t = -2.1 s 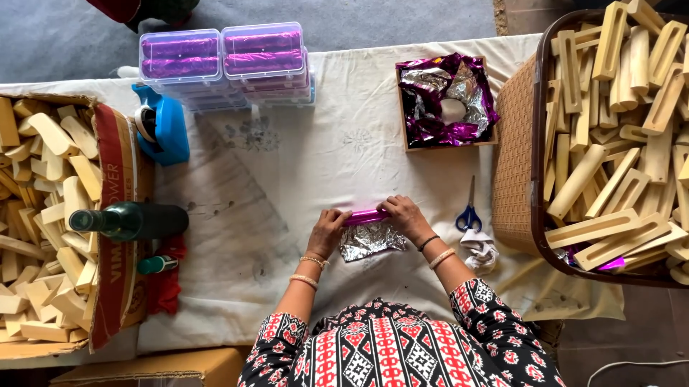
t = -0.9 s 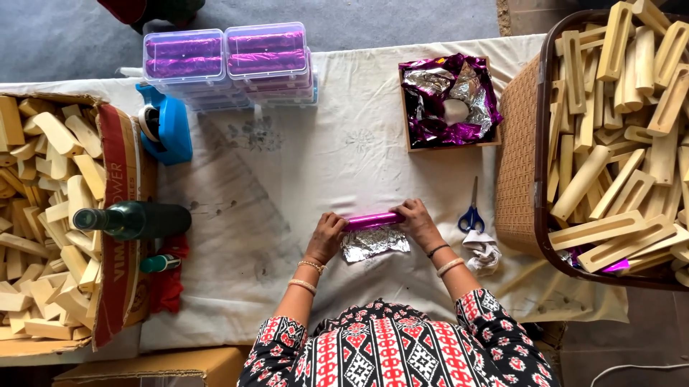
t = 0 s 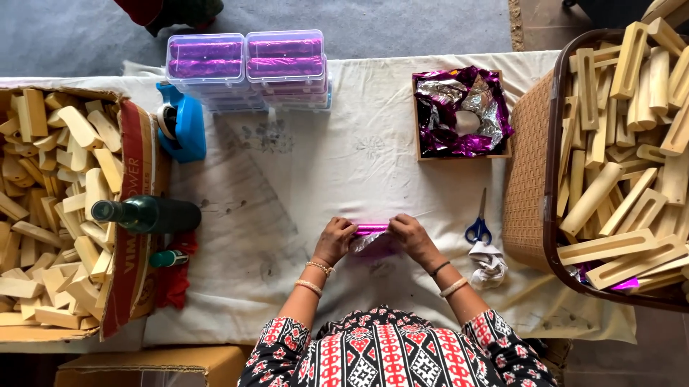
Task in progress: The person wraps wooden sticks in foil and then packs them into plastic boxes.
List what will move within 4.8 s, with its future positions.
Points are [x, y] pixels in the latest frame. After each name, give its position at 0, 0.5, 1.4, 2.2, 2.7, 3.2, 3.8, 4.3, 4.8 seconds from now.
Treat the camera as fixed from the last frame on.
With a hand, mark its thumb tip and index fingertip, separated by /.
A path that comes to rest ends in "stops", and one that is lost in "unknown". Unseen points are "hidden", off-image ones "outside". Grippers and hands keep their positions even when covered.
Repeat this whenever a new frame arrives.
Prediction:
stick wrapped in purple foil: [371, 229] [372, 227] [368, 222] [374, 222] [381, 222] [377, 228] [377, 233] [378, 238] [386, 215]
left hand: [351, 235]/[356, 228] [351, 230]/[353, 226] [351, 219]/[348, 218] [368, 229]/[379, 217] [374, 232]/[377, 219] [367, 234]/[375, 222] [368, 241]/[366, 229] [371, 248]/[364, 237] [380, 225]/[369, 214]
right hand: [388, 232]/[392, 229] [384, 209]/[389, 211] [384, 208]/[388, 210] [384, 210]/[388, 207] [402, 203]/[406, 197] [387, 237]/[385, 222] [389, 240]/[388, 226] [386, 242]/[386, 234] [406, 205]/[399, 205]

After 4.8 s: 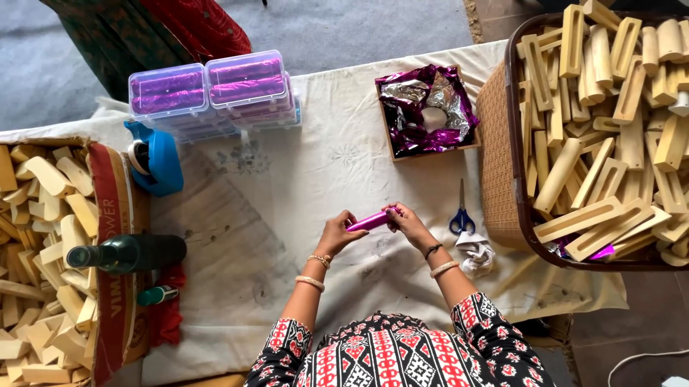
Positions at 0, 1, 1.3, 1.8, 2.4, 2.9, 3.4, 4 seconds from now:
stick wrapped in purple foil: [370, 221] [376, 198] [378, 199] [379, 198] [376, 205] stops
left hand: [366, 233]/[354, 224] [364, 199]/[357, 195] [365, 200]/[358, 196] [364, 204]/[353, 193] [348, 226]/[335, 211] [345, 330]/[344, 304] outside outside
right hand: [388, 209]/[382, 210] [396, 187]/[404, 189] [397, 190]/[412, 185] [403, 189]/[414, 188] [416, 211]/[426, 203] [411, 246]/[415, 236] [406, 258]/[406, 244] [410, 258]/[407, 244]

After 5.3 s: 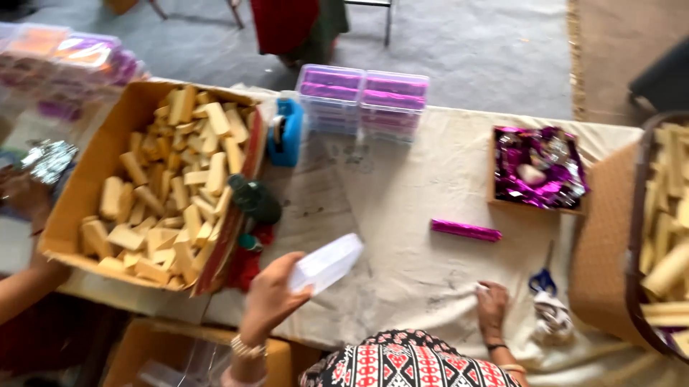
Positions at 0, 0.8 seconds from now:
empty clear plastic box: [325, 264] [431, 265]
left hand: [310, 284]/[301, 255] [401, 298]/[411, 261]
right hand: [476, 289]/[479, 280] [514, 289]/[536, 275]

